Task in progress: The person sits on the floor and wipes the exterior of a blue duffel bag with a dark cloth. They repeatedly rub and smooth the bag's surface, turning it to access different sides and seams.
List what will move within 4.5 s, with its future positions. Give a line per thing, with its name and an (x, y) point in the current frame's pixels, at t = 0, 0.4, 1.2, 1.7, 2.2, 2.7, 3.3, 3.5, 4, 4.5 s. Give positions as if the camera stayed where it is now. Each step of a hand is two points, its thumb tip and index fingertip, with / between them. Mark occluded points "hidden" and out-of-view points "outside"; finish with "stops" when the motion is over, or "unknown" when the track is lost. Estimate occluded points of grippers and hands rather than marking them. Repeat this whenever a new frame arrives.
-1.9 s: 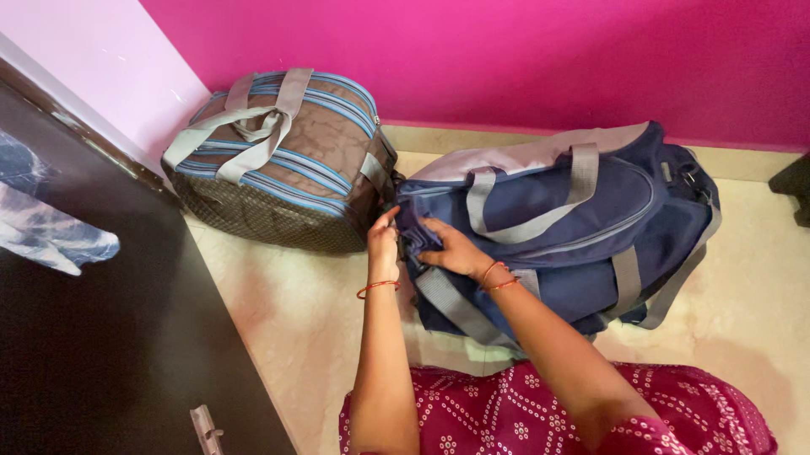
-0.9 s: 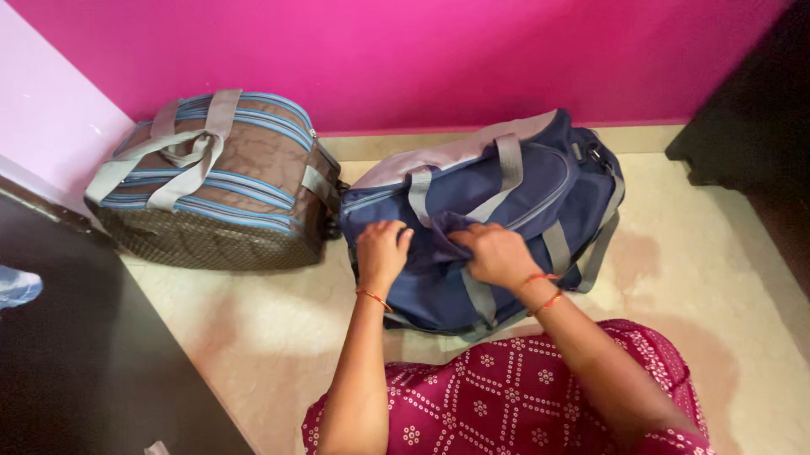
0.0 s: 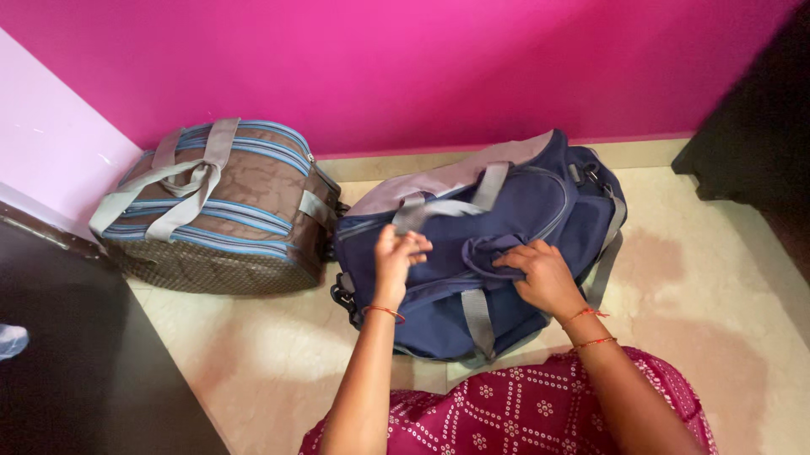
blue duffel bag with grey straps: (478, 243) (472, 250) (465, 249) (469, 251) (470, 256) (496, 273) (492, 273) (492, 273) (501, 273) (501, 287)
dark blue wiping cloth: (494, 254) (403, 249) (522, 245) (612, 226) (609, 237) (721, 314) (702, 214) (587, 210) (589, 255) (556, 267)
left hand: (414, 234)/(410, 225) (379, 215)/(372, 193) (420, 240)/(391, 205) (471, 283)/(452, 277) (532, 268)/(514, 237) (480, 286)/(459, 298) (561, 240)/(543, 244) (544, 232)/(533, 239) (559, 272)/(542, 258) (568, 305)/(560, 268)
right hand: (522, 281)/(497, 261) (412, 276)/(384, 270) (548, 252)/(533, 241) (597, 233)/(629, 215) (622, 241)/(622, 221) (730, 308)/(734, 267) (692, 247)/(716, 219) (573, 255)/(578, 221) (615, 296)/(598, 262) (583, 273)/(567, 252)

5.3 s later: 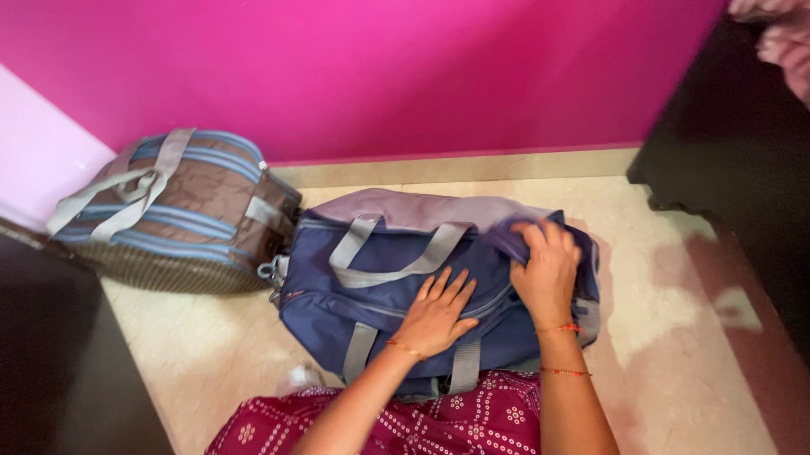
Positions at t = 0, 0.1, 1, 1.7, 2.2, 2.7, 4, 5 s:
blue duffel bag with grey straps: (437, 288) (436, 288) (440, 290) (445, 293) (415, 288) (404, 284) (438, 279) (438, 277)
dark blue wiping cloth: (513, 238) (518, 225) (382, 258) (416, 267) (354, 243) (391, 258) (452, 306) (619, 285)
left hand: (475, 319)/(470, 284) (429, 320)/(436, 291) (386, 300)/(369, 301) (366, 256)/(364, 264) (391, 274)/(388, 243) (299, 242)/(300, 219) (409, 300)/(397, 295) (415, 326)/(400, 308)
right hand: (520, 258)/(519, 231) (509, 256)/(509, 221) (404, 267)/(387, 241) (412, 315)/(398, 299) (348, 253)/(341, 236) (366, 292)/(349, 283) (423, 339)/(412, 316) (601, 310)/(621, 290)

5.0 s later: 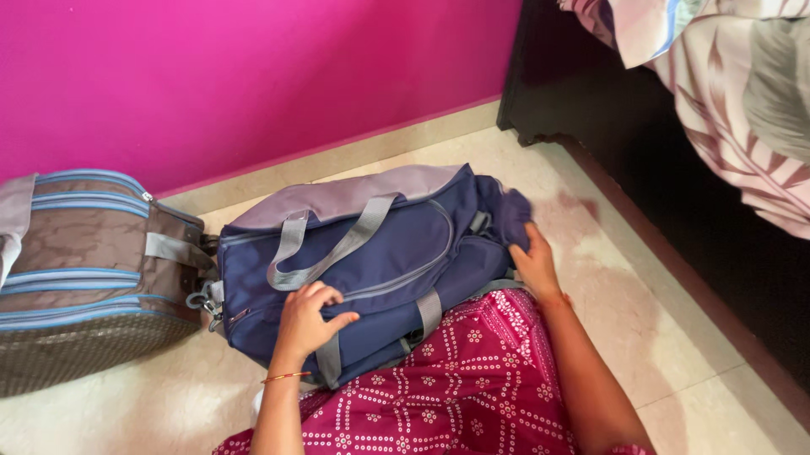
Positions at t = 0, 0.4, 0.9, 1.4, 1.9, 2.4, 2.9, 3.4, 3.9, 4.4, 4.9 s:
blue duffel bag with grey straps: (364, 263) (359, 268) (347, 268) (359, 262) (355, 262) (364, 259) (351, 273) (373, 259) (367, 260) (365, 255) (363, 247)
dark blue wiping cloth: (513, 217) (473, 214) (452, 191) (409, 239) (448, 241) (490, 212) (362, 310) (403, 270) (262, 319) (331, 339) (433, 207)
left hand: (357, 317)/(337, 306) (358, 291)/(335, 291) (314, 279)/(290, 275) (325, 264)/(307, 270) (327, 265)/(305, 270) (271, 306)/(277, 305) (259, 273)/(260, 238) (259, 328)/(241, 306) (238, 299)/(228, 296) (242, 292)/(224, 294) (239, 296)/(204, 272)
right hand: (506, 243)/(516, 222) (449, 260)/(461, 231) (426, 211)/(447, 197) (415, 273)/(406, 256) (421, 285)/(405, 266) (480, 239)/(480, 211) (382, 341)/(352, 336) (409, 293)/(413, 274) (266, 365)/(252, 349) (366, 349)/(356, 347) (436, 231)/(427, 219)

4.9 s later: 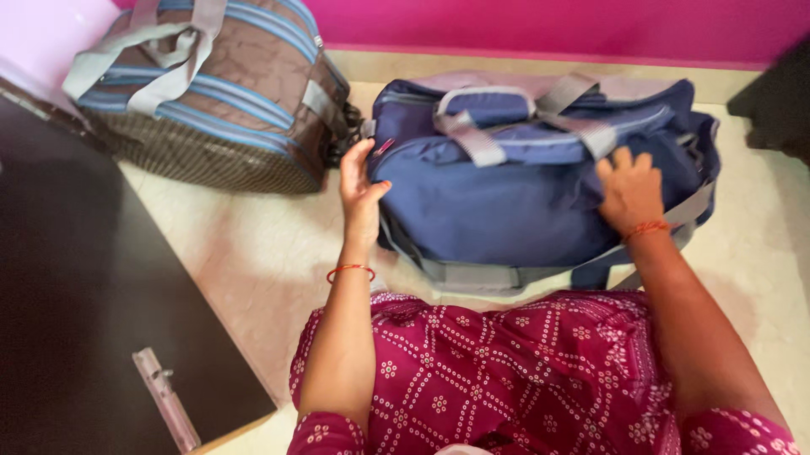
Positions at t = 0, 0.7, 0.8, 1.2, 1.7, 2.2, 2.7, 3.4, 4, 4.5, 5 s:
blue duffel bag with grey straps: (538, 179) (539, 156) (532, 155) (518, 161) (546, 158) (531, 163) (533, 163) (507, 147) stops
dark blue wiping cloth: (620, 162) (439, 219) (431, 231) (541, 249) (646, 157) (687, 145) (650, 151) (623, 154) (755, 158) (669, 151) (664, 179)
left hand: (394, 182)/(370, 144) (422, 174)/(405, 166) (418, 173)/(401, 166) (408, 172)/(392, 163) (429, 169)/(397, 150) (493, 225)/(494, 186) (496, 224)/(498, 184) (441, 199)/(451, 150) (541, 220)/(490, 189) (514, 193)/(441, 180) (493, 191)/(439, 168)
right hand: (608, 191)/(603, 173) (441, 256)/(421, 239) (446, 274)/(424, 265) (568, 256)/(551, 254) (620, 183)/(651, 149) (640, 181)/(646, 151) (593, 194)/(587, 167) (621, 180)/(637, 151) (695, 173)/(738, 148) (634, 160)/(645, 158) (636, 184)/(652, 177)

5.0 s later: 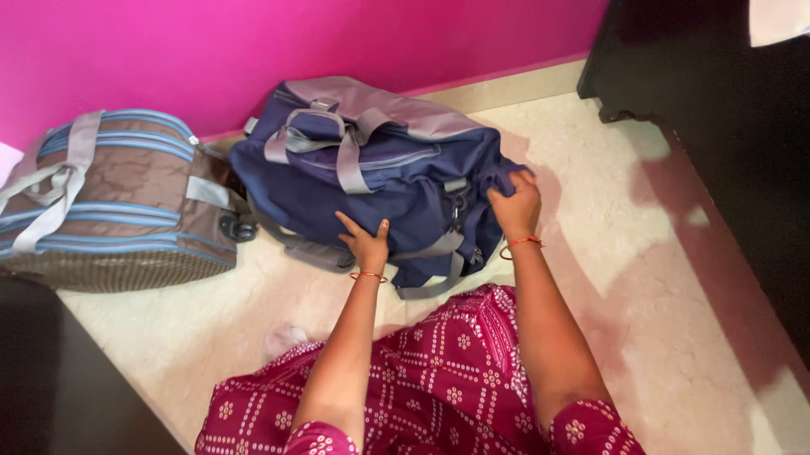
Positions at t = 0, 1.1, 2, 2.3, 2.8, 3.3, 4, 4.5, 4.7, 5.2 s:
blue duffel bag with grey straps: (370, 179) (395, 204) (368, 173) (368, 178) (359, 185) (361, 195) (358, 187) (360, 190) (359, 188) (361, 194)
dark blue wiping cloth: (506, 178) (547, 187) (505, 217) (511, 192) (505, 216) (509, 226) (440, 231) (432, 311) (433, 316) (497, 250)
left hand: (387, 221)/(334, 213) (487, 341)/(475, 351) (480, 219)/(470, 207) (486, 195)/(478, 199) (453, 241)/(440, 246) (475, 260)/(476, 238) (399, 247)/(417, 222) (392, 236)/(417, 214) (391, 235)/(415, 214) (429, 250)/(425, 228)
right hand: (486, 188)/(498, 179) (555, 182)/(563, 171) (471, 205)/(484, 213) (508, 197)/(480, 198) (494, 206)/(498, 196) (492, 213)/(491, 214) (407, 260)/(413, 244) (416, 320)/(407, 306) (447, 342)/(439, 341) (501, 246)/(505, 238)

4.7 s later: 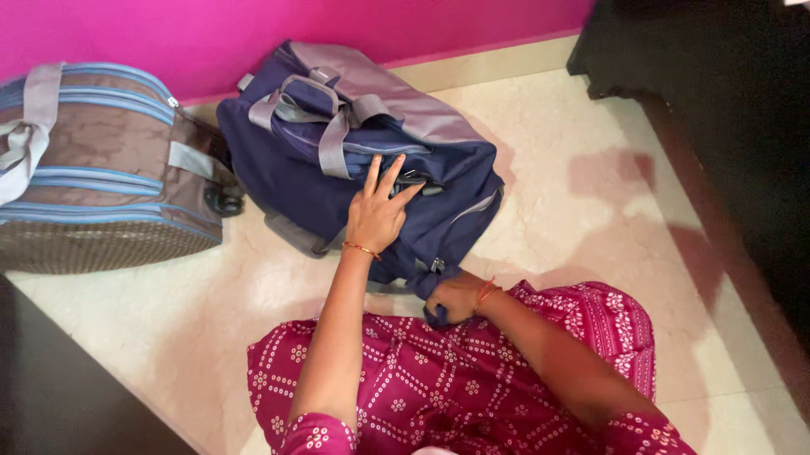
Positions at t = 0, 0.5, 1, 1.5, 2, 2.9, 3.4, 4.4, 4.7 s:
blue duffel bag with grey straps: (361, 158) (366, 164) (362, 165) (357, 156) (362, 156) (361, 171) (362, 183) (365, 204) (367, 208)
dark blue wiping cloth: (435, 291) (496, 226) (491, 205) (461, 272) (447, 279) (516, 179) (416, 220) (433, 147) (438, 156)
left hand: (397, 207)/(422, 185) (440, 222)/(435, 199) (445, 220)/(438, 223) (441, 217)/(432, 221) (447, 224)/(439, 222) (467, 239)/(459, 233) (455, 281)/(458, 273) (380, 216)/(315, 204) (384, 219)/(316, 205)
right hand: (449, 316)/(441, 316) (500, 221)/(504, 214) (474, 236)/(487, 202) (448, 275)/(435, 260) (460, 265)/(446, 253) (512, 193)/(520, 175) (453, 226)/(438, 215) (429, 166)/(447, 153) (434, 171)/(445, 157)

